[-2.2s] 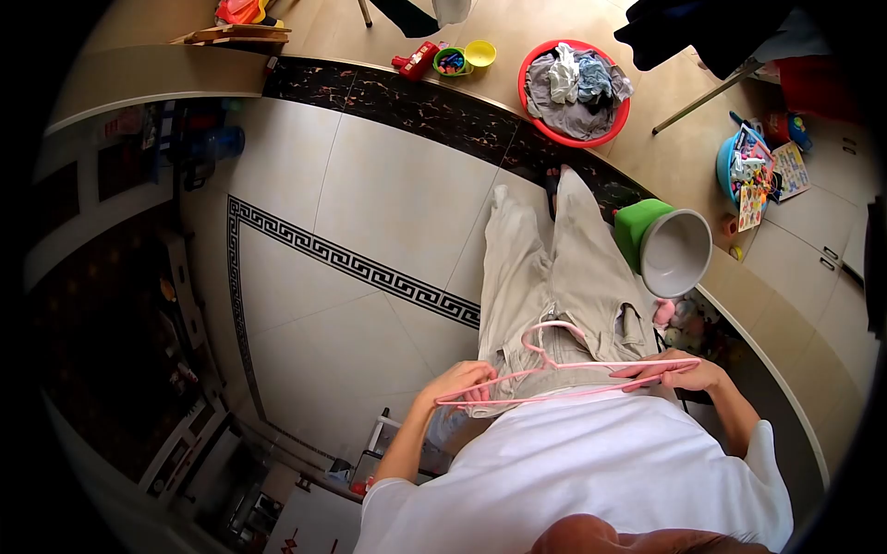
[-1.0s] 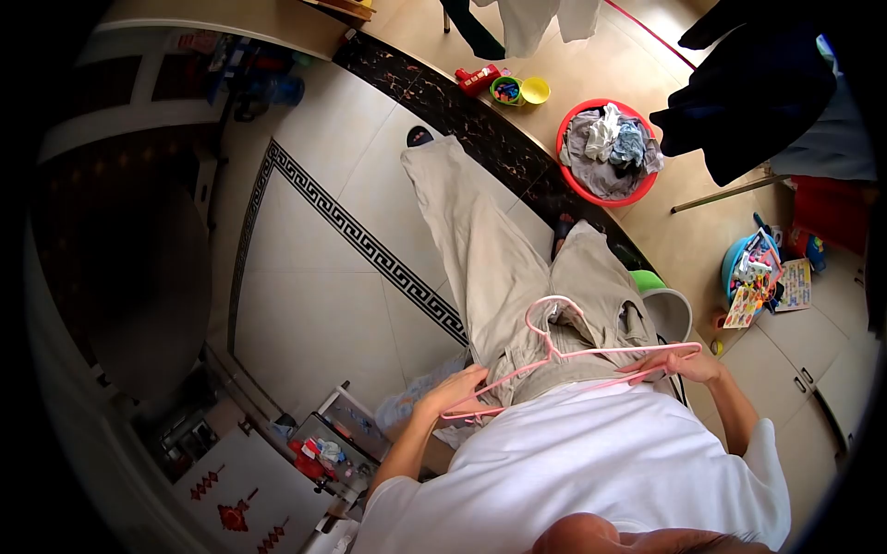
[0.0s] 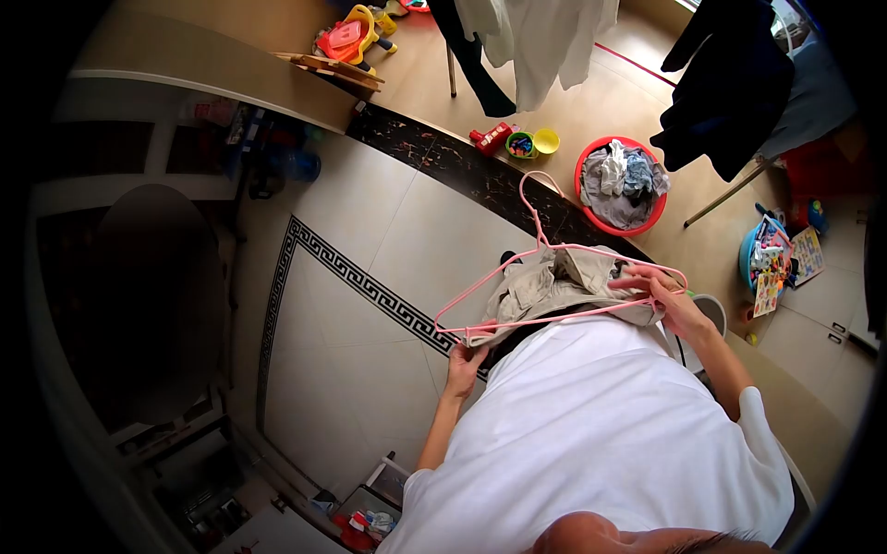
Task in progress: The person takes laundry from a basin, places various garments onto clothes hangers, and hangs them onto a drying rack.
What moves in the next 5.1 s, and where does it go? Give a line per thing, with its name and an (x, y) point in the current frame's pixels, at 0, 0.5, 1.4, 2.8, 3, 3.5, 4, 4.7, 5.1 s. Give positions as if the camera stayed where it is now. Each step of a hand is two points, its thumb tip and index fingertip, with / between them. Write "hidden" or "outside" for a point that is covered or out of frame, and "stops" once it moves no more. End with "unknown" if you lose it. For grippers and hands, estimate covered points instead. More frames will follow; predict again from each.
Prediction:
beige trousers: (557, 291) (618, 291) (662, 307) (534, 445) (534, 445) hidden hidden hidden hidden
pink hanger: (552, 270) (665, 242) (740, 250) (654, 253) (653, 264) (669, 260) (635, 281) stops
left hand: (489, 347)/(490, 331) (539, 308)/(553, 289) (645, 361)/(613, 362) (572, 510)/(564, 511) (546, 415)/(534, 408) (569, 308)/(565, 306) (575, 242)/(573, 241) (614, 184)/(610, 177) (603, 168)/(600, 160)
right hand: (658, 273)/(632, 285) (765, 302)/(704, 248) (765, 233)/(751, 227) (633, 234)/(625, 226) (654, 261)/(650, 258) (662, 246)/(661, 250) (632, 283)/(633, 287) stops

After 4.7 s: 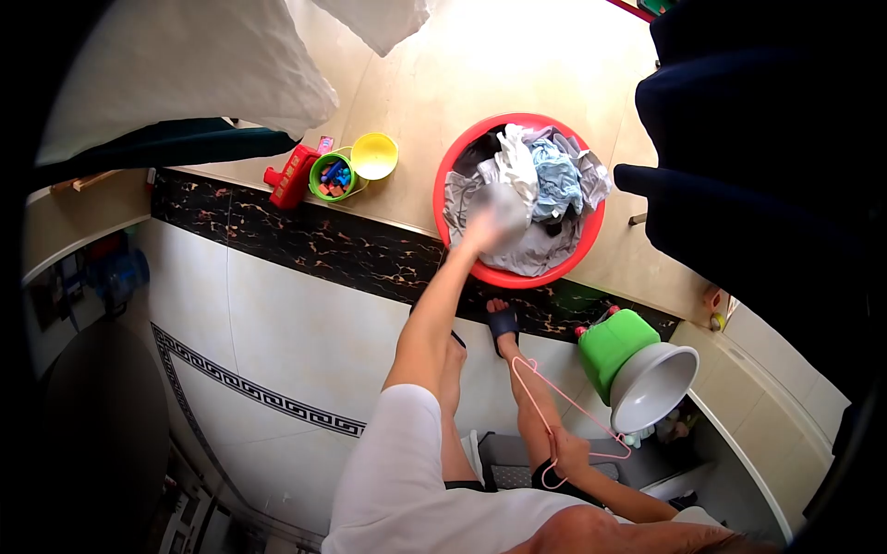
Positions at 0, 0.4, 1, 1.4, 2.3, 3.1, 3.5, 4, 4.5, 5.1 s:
pink hanger: (561, 422) (563, 416) (565, 413) (564, 427) (628, 469) hidden hidden hidden hidden hidden
black garment: (480, 150) (480, 150) (480, 150) (483, 179) hidden hidden hidden hidden hidden hidden
gray garment: (468, 205) (476, 199) (476, 196) (452, 244) stops
left hand: (511, 228)/(501, 208) (484, 188)/(477, 174) (493, 191)/(479, 170) (510, 233)/(504, 231) unknown
right hand: (552, 436)/(552, 431) (553, 433)/(553, 427) (556, 429)/(556, 424) (553, 445)/(557, 439) (619, 490)/(618, 469) unknown

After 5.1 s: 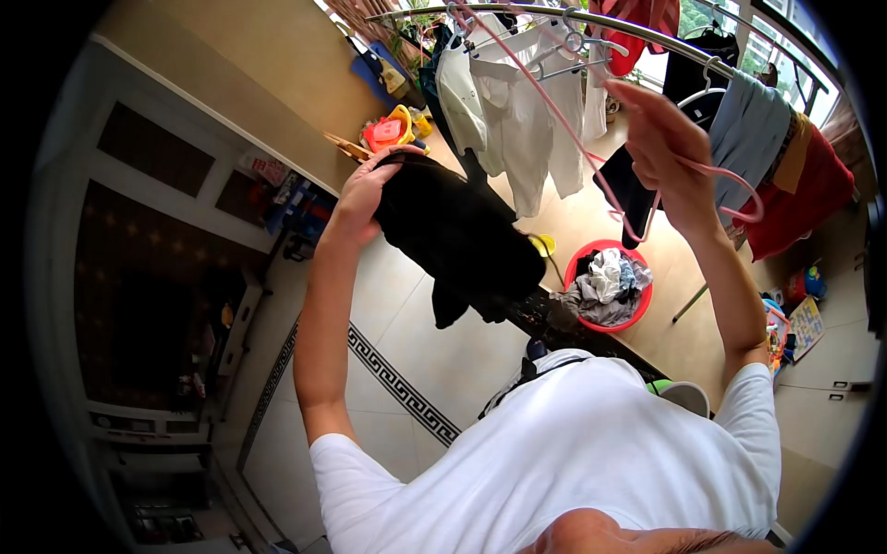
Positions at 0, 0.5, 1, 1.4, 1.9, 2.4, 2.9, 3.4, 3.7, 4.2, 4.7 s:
pink hanger: (610, 138) (550, 162) (490, 197) (506, 192) (509, 173) (563, 170) (527, 189) (462, 209) (467, 215) (521, 185) (525, 120)
black garment: (457, 235) (452, 242) (459, 232) (505, 240) (508, 221) (548, 225) (510, 247) (503, 260) (502, 265) (531, 249) (536, 204)
navy garment on white hanger: (651, 166) (651, 166) (651, 166) (651, 166) (651, 166) (651, 166) (651, 166) (651, 166) (651, 166) (651, 166) (673, 169)
left hand: (400, 162)/(420, 149) (372, 155)/(396, 144) (329, 158)/(344, 149) (383, 200)/(380, 204) (389, 177)/(391, 186) (453, 207)/(462, 186) (410, 216)/(414, 200) (423, 178)/(442, 179) (396, 173)/(417, 174) (503, 127)/(522, 129) (507, 59)/(520, 63)
right hand: (637, 125)/(614, 93) (624, 221)/(588, 177) (532, 213)/(514, 197) (525, 186)/(500, 178) (533, 161)/(520, 159) (551, 162)/(539, 156) (612, 200)/(608, 189) (548, 238)/(547, 223) (568, 274)/(561, 247) (594, 268)/(596, 240) (667, 153)/(664, 130)

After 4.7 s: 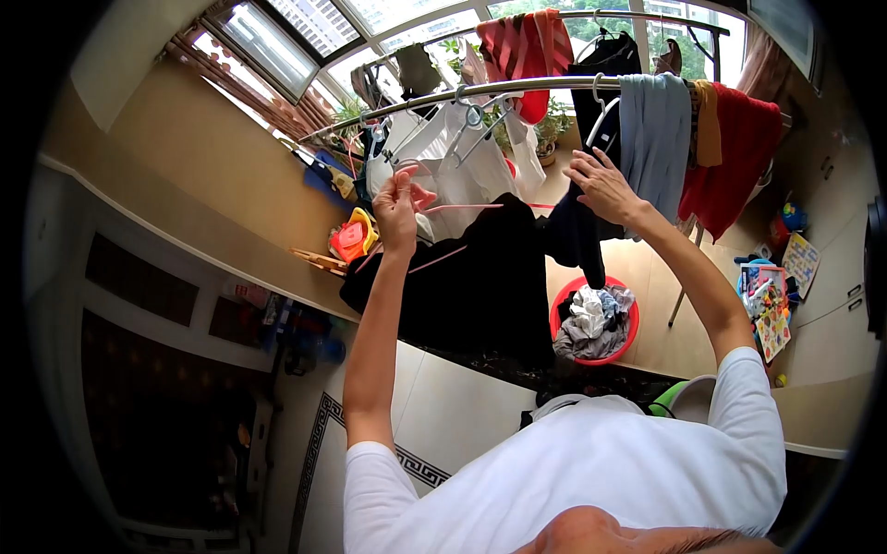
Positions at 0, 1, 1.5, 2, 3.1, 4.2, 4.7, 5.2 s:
pink hanger: (430, 224) (520, 127) (512, 141) stops
black garment: (464, 291) (549, 179) (528, 188) stops
light blue printed child's shirt: (608, 305) (608, 305) (608, 305) (608, 305) (603, 320) (556, 330) (509, 316) (471, 320)
small pale blue hanger: (480, 133) (478, 129) (477, 127) (508, 277) (620, 345) (606, 356) (571, 324) (529, 241)
navy garment on white hanger: (585, 208) (598, 191) stops
left hand: (403, 173)/(417, 169) (503, 88)/(494, 84) (483, 134)/(473, 128) (506, 306)/(500, 296) (552, 421)/(543, 414) (552, 355)/(548, 339) (503, 329)/(497, 323) (436, 315)/(445, 310)
right hand: (580, 192)/(569, 172) (632, 244)/(627, 216) (617, 269)/(612, 244) (559, 332)/(564, 297) (611, 319)/(612, 316) (587, 331)/(591, 337) (555, 336)/(559, 315) (526, 282)/(521, 269)

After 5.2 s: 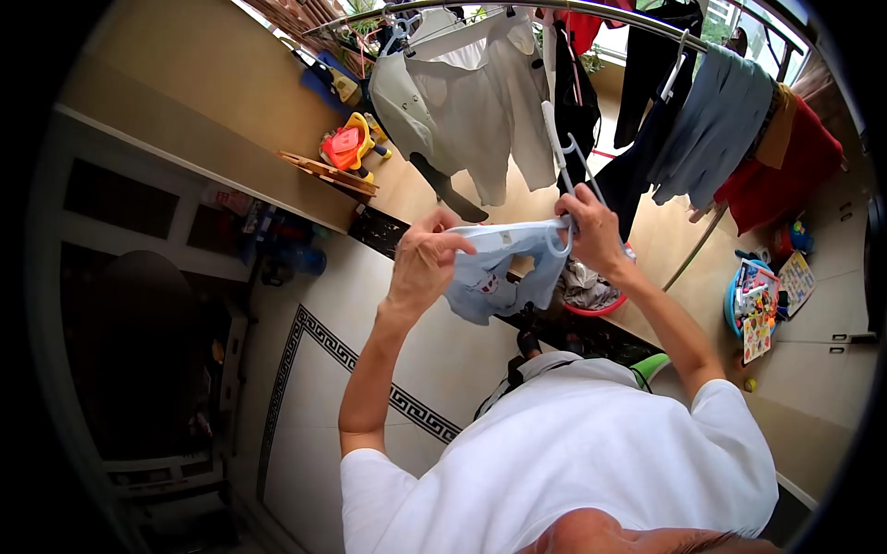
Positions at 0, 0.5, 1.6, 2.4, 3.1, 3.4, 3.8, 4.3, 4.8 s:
light blue printed child's shirt: (507, 267) (497, 251) (517, 315) (475, 306) (515, 259) (525, 264) (512, 273) (523, 291) (520, 301)
small pale blue hanger: (575, 180) (576, 195) (502, 273) (507, 242) (502, 202) (488, 202) (488, 216) (491, 249) (500, 232)
left hand: (457, 251)/(470, 246) (405, 257)/(426, 193) (481, 278)/(491, 250) (435, 272)/(443, 236) (420, 240)/(429, 216) (414, 237)/(419, 211) (415, 253)/(424, 230) (430, 269)/(442, 249) (421, 272)/(417, 236)
right hand: (565, 227)/(564, 211) (571, 224)/(567, 215) (527, 320)/(491, 285) (548, 280)/(543, 266) (602, 218)/(600, 213) (600, 221)/(586, 207) (585, 186)/(581, 175) (539, 177)/(535, 174) (585, 220)/(579, 207)

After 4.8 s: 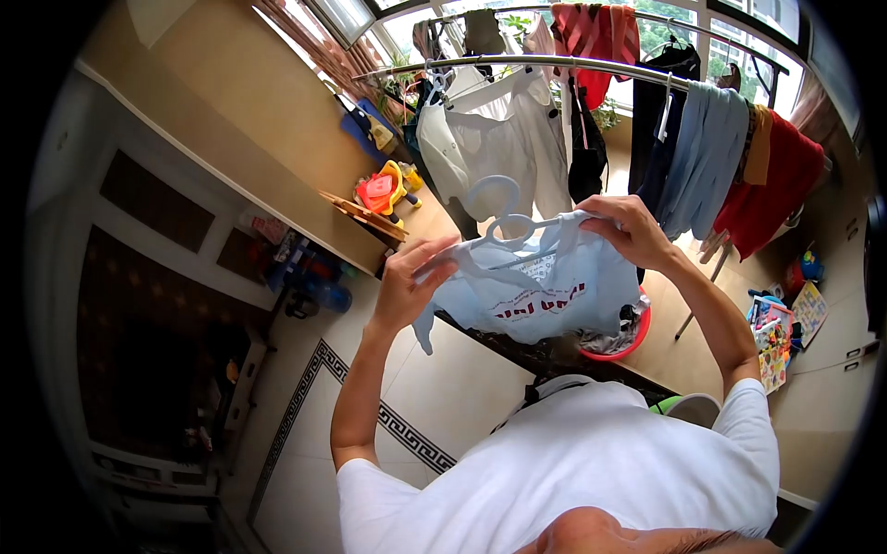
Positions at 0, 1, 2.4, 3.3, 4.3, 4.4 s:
light blue printed child's shirt: (534, 284) (542, 266) (540, 246) (547, 295) (525, 237) (537, 219)
small pale blue hanger: (518, 234) (534, 218) (526, 183) (537, 272) (504, 190) (506, 163)
left hand: (456, 266)/(455, 235) (455, 246)/(462, 238) (456, 210)/(459, 191) (483, 294)/(486, 283) (453, 274)/(451, 261) (463, 292)/(463, 282)
right hand: (584, 226)/(579, 216) (604, 206)/(597, 195) (653, 160)/(633, 143) (587, 279)/(586, 270) (530, 204)/(528, 210) (520, 174)/(521, 180)

